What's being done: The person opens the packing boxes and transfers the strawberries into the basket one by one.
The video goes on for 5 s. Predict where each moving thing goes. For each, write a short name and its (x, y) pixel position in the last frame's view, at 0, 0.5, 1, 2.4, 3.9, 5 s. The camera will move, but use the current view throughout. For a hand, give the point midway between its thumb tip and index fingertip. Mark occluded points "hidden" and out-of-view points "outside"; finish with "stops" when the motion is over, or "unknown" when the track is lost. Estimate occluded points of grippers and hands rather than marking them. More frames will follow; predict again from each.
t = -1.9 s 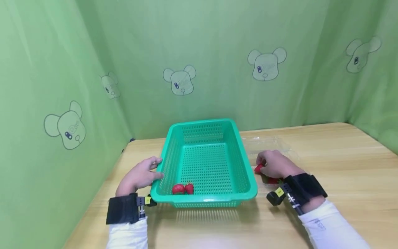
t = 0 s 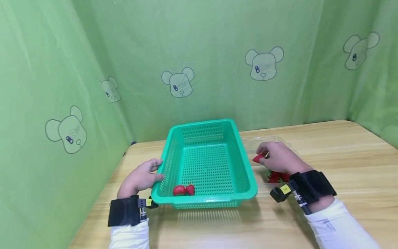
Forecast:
red strawberry: (258, 158) (258, 156) (258, 155) (256, 151) (250, 151) (242, 155)
right hand: (267, 158) (267, 156) (267, 154) (266, 150) (259, 151) (251, 155)

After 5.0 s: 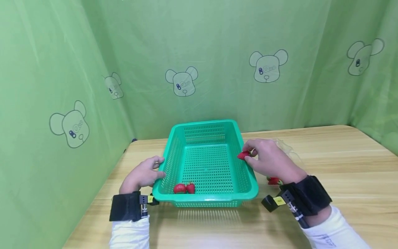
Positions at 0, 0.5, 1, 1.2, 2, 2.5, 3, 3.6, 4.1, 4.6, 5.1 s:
red strawberry: (244, 156) (240, 157) (236, 159) (235, 160) (227, 187) stops
red strawberry: (272, 175) (272, 175) (272, 175) (272, 175) (272, 175) (272, 175) (272, 175) (269, 175) (265, 174) (265, 170) (264, 164)
right hand: (252, 156) (249, 157) (245, 159) (245, 159) (262, 151) (271, 158) (276, 169) (273, 174) (272, 178) (270, 174) (270, 168)

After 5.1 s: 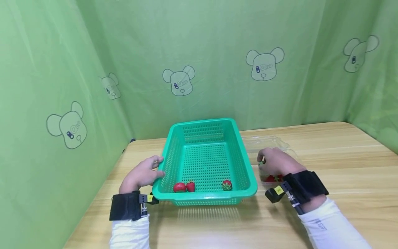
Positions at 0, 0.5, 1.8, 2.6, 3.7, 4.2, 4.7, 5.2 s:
red strawberry: (263, 162) (262, 159) (261, 156) (261, 155) (263, 152) stops
right hand: (269, 165) (265, 163) (264, 158) (263, 157) (263, 154) (262, 152) (261, 151) (258, 150)

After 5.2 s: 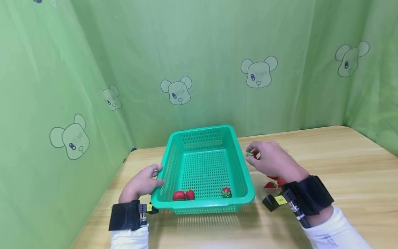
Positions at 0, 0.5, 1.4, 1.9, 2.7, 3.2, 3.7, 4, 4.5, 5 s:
red strawberry: (252, 155) (249, 157) (243, 159) (239, 161) (237, 164) (236, 164) (225, 157) stops
right hand: (255, 155) (251, 156) (245, 160) (242, 162) (239, 164) (239, 164) (240, 164) (244, 160) (259, 153) (267, 156)

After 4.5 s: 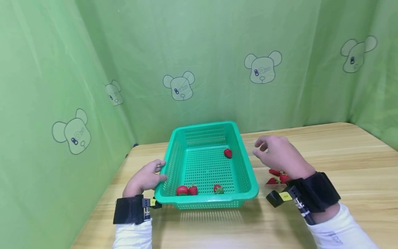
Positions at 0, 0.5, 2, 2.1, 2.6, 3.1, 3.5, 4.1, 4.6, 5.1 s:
red strawberry: (275, 172) (275, 172) (275, 172) (275, 172) (275, 172) (273, 171) (272, 168) (271, 166) (270, 164) (268, 162)
right hand: (262, 150) (271, 152) (283, 164) (284, 165) (282, 169) (281, 171) (281, 168) (280, 165) (279, 162) (277, 160)

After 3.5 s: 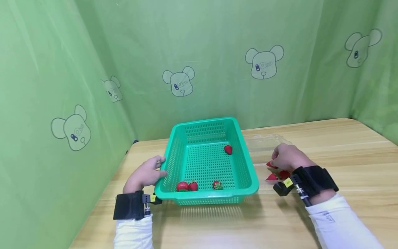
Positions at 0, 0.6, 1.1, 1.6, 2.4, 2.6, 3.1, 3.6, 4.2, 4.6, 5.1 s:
red strawberry: (272, 165) (271, 162) (270, 160) (269, 158) (267, 155) (266, 154) (264, 152) (263, 151) (262, 151) (260, 150) (259, 149)
right hand: (281, 164) (280, 162) (279, 159) (277, 157) (276, 153) (275, 152) (273, 150) (272, 150) (270, 149) (269, 149) (267, 148)

